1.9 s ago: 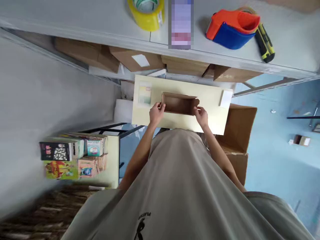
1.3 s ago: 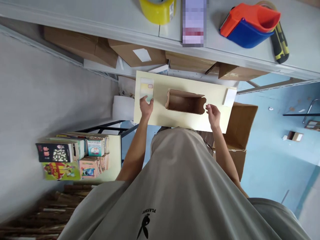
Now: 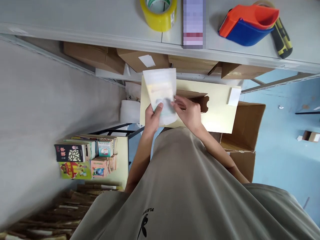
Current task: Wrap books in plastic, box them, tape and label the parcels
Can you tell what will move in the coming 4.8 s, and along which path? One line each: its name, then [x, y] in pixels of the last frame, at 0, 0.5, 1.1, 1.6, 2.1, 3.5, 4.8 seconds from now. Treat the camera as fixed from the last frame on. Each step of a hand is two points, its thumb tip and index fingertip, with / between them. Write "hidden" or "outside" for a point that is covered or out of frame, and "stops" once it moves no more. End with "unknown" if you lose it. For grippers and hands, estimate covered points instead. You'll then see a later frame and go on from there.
small cardboard box: [195, 101] [195, 101] [195, 101] [195, 101] [195, 101] [187, 104] [185, 104]
book in translucent white sleeve: [162, 95] [197, 88] [187, 95] [181, 104] [186, 105] hidden hidden
left hand: [161, 103]/[162, 102] [181, 98]/[178, 90] [181, 96]/[180, 95] [171, 94]/[171, 93] [170, 100]/[168, 99] [176, 108]/[173, 101] [178, 103]/[171, 102]
right hand: [169, 102]/[170, 98] [207, 95]/[204, 91] [196, 94]/[192, 94] [189, 103]/[186, 104] [212, 106]/[210, 107] [196, 108]/[198, 104] [198, 103]/[201, 105]

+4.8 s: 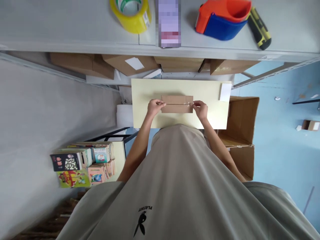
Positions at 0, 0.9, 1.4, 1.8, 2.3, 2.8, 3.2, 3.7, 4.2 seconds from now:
small cardboard box: [177, 104] [184, 99] [184, 99] [184, 99] [184, 99] [184, 99] [184, 99] [182, 100] [181, 103]
orange and blue tape dispenser: [223, 18] [196, 67] [165, 105] [158, 118] [153, 121] [155, 105] [157, 101] stops
left hand: [168, 103]/[162, 103] [186, 90]/[182, 87] [168, 116]/[165, 114] [141, 113]/[150, 114] [154, 112]/[154, 115] [158, 100]/[159, 105] [163, 99]/[162, 104] [167, 101]/[166, 103] [176, 114]/[171, 98]
right hand: [189, 101]/[192, 104] [186, 81]/[190, 71] [164, 114]/[170, 108] [160, 128]/[171, 120] [152, 123]/[172, 123] [155, 106]/[174, 107] [157, 103]/[172, 100] [154, 104]/[169, 100] [156, 104]/[171, 102]

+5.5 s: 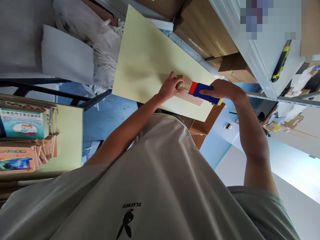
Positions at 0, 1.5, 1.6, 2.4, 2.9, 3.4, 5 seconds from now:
small cardboard box: [187, 91] [189, 96] [189, 96] [182, 95] [183, 96] [183, 96] [190, 98]
orange and blue tape dispenser: [205, 93] [203, 101] [203, 101] [194, 98] [198, 102] hidden [201, 110]
left hand: [184, 89]/[183, 83] [183, 95]/[181, 89] [183, 95]/[182, 89] [175, 88]/[170, 87] [175, 89]/[171, 88] [175, 89]/[171, 87] [198, 107]/[195, 94]
right hand: [196, 93]/[210, 97] [198, 102]/[204, 104] [198, 101]/[204, 104] [189, 100]/[193, 95] [194, 105]/[197, 100] unknown

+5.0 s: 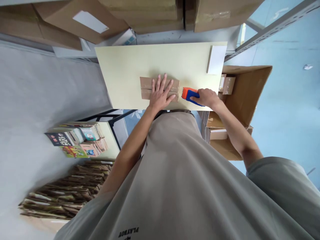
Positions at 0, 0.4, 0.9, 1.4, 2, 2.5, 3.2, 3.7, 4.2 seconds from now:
small cardboard box: [159, 89] [159, 89] [161, 89] [157, 91] [142, 77] [141, 65] stops
orange and blue tape dispenser: [193, 96] [202, 100] [186, 87] [182, 87] [171, 83] [178, 77] [186, 101] [183, 102] [180, 102]
left hand: [176, 95]/[172, 80] [176, 95]/[173, 80] [148, 84]/[145, 84] [146, 89]/[147, 88] [136, 88]/[134, 86] [135, 88]/[133, 84] [171, 105]/[172, 102] [170, 104]/[169, 100] [165, 102]/[164, 102]
right hand: [191, 98]/[197, 97] [200, 102]/[204, 103] [178, 86]/[182, 94] [178, 83]/[184, 96] [167, 81]/[171, 89] [168, 87]/[176, 86] [183, 107]/[186, 101] [181, 109]/[184, 101] [180, 108]/[185, 99]

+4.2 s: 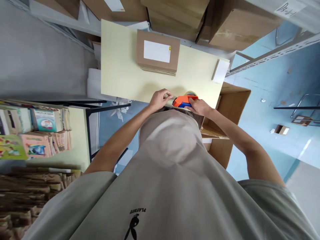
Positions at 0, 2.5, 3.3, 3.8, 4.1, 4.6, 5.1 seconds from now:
small cardboard box: [158, 53] [153, 62] [159, 62] [157, 61] [153, 71] [157, 77] [158, 80]
orange and blue tape dispenser: [185, 101] [173, 97] [195, 80] [179, 83] [162, 90] [171, 104] [185, 95]
left hand: [171, 96]/[169, 97] [156, 71]/[153, 74] [161, 71]/[155, 72] [157, 74]/[144, 58] [156, 72]/[142, 56] [172, 80]/[160, 64] [172, 88]/[164, 67]
right hand: [185, 106]/[189, 99] [171, 102]/[173, 100] [192, 83]/[195, 83] [181, 85]/[179, 86] [163, 95]/[157, 94] [174, 107]/[170, 106] [185, 99]/[185, 97]

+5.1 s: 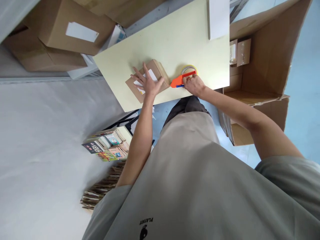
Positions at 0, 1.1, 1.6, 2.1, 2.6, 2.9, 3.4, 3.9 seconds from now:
small cardboard box: [147, 81] [146, 81] [143, 82] [138, 81] [136, 84] [138, 84] [135, 82] [113, 95]
orange and blue tape dispenser: [183, 78] [182, 67] [178, 70] [180, 68] [183, 66] [180, 66] [173, 56] hidden
left hand: [166, 79]/[148, 62] [172, 91]/[168, 78] [167, 90]/[166, 76] [165, 87]/[163, 75] [162, 86]/[163, 77] stops
right hand: [184, 83]/[185, 80] [181, 75]/[185, 71] [178, 76]/[180, 77] unknown

